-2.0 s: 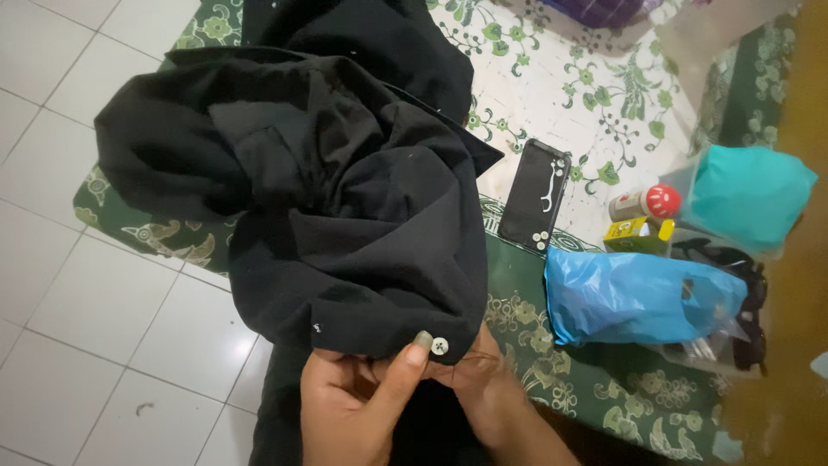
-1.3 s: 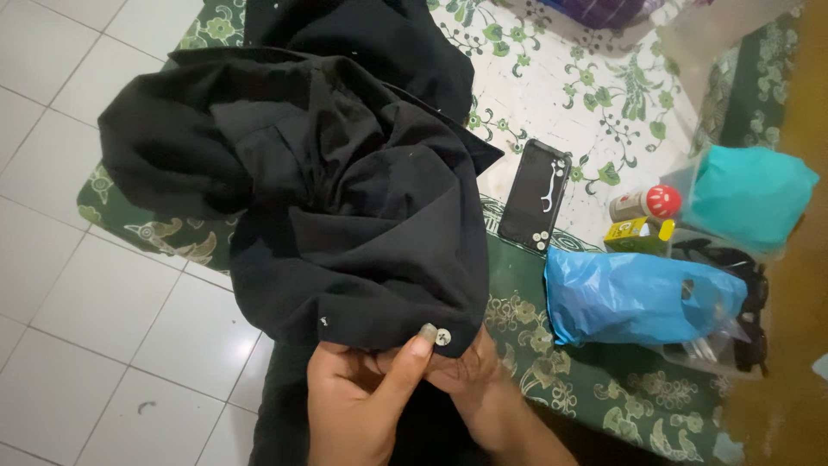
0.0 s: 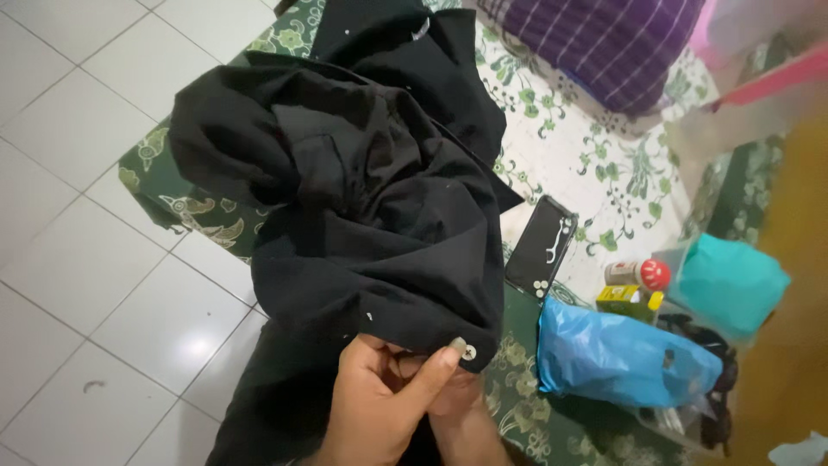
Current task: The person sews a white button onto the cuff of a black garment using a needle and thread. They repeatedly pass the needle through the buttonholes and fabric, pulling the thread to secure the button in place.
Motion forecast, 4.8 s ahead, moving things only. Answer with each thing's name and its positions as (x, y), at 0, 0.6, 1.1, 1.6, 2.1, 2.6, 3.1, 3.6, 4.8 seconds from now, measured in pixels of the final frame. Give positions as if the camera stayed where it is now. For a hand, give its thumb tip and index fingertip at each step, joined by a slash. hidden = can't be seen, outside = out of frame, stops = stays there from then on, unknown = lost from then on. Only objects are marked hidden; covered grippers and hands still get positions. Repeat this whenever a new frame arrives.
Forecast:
black garment: (362, 207) (352, 205) (376, 224) (386, 222) (405, 220) (420, 240) (418, 247) (424, 244) (397, 226)
white button: (468, 352) (466, 352) (474, 355) (484, 365) (479, 342) (494, 370) (493, 375) hidden hidden
left hand: (446, 358)/(438, 334) (444, 356)/(431, 345) (452, 367)/(446, 357) (468, 381)/(466, 374) (455, 382)/(444, 350) (437, 402)/(431, 401) (433, 391)/(455, 379) (480, 369)/(483, 354) (463, 348)/(466, 356)
right hand: (457, 345)/(423, 316) (459, 335)/(424, 321) (445, 338)/(413, 327) (429, 321)/(403, 317) (464, 338)/(462, 323) (496, 365)/(517, 382) (503, 376)/(510, 383) (482, 395)/(506, 376) outside

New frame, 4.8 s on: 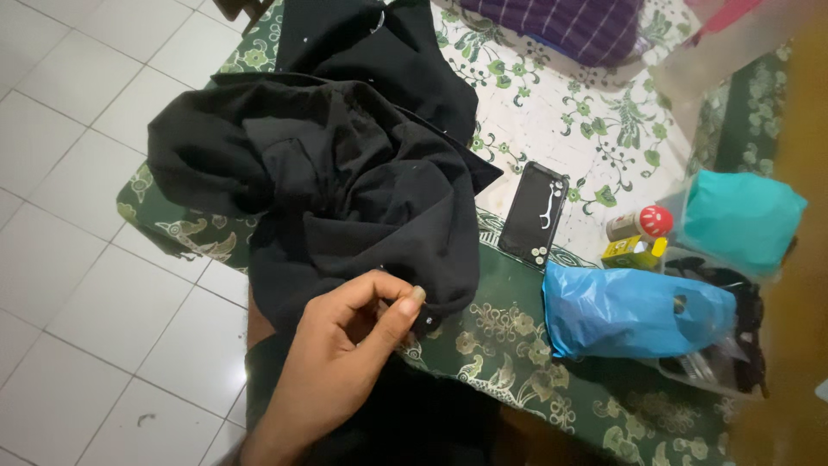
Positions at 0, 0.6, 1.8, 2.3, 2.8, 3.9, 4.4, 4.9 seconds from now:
white button: hidden hidden hidden hidden (423, 338) (414, 335) (403, 301) (412, 320)
sewing needle with thread: hidden (441, 347) (440, 350) (442, 353) (434, 353) hidden hidden (417, 344)
left hand: (415, 305)/(423, 315) (414, 319)/(420, 319) (423, 339)/(423, 331) (415, 364)/(425, 341) (409, 370)/(410, 361) (398, 345)/(397, 340) (394, 326)/(388, 310) (407, 344)/(397, 328)
right hand: outside (443, 357)/(440, 361) (446, 358)/(443, 365) (446, 358)/(441, 359) (428, 356)/(428, 359) (427, 405)/(429, 405) outside (419, 353)/(416, 349)

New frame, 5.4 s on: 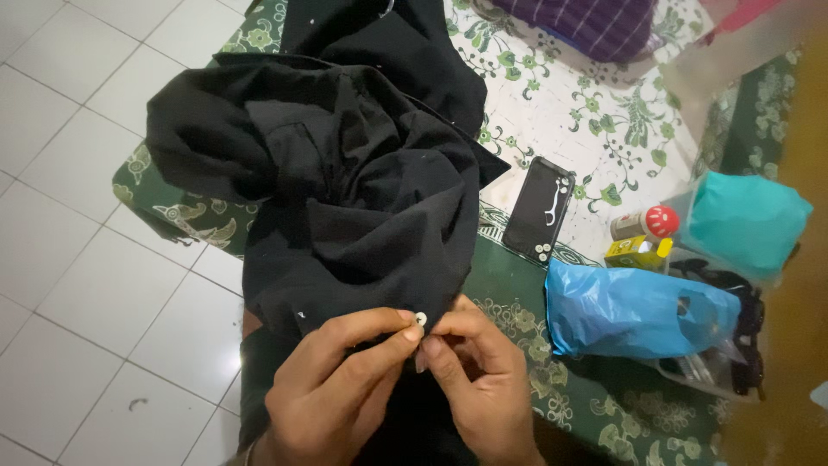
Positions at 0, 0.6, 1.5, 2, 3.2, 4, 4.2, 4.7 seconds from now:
white button: (420, 318) (415, 325) (418, 330) (419, 331) (422, 332) (415, 328) (415, 331) (411, 334)
left hand: (411, 340)/(408, 325) (406, 344)/(406, 331) (416, 353)/(411, 338) (418, 354)/(412, 340) (420, 359)/(418, 344) (406, 354)/(400, 341) (406, 355)/(399, 348) (414, 357)/(400, 349)
right hand: (428, 346)/(423, 335) (431, 348)/(432, 335) (424, 353)/(423, 348) (431, 357)/(428, 353) (431, 353)/(431, 349) (426, 353)/(421, 346) (422, 349)/(421, 344) (420, 348)/(416, 338)

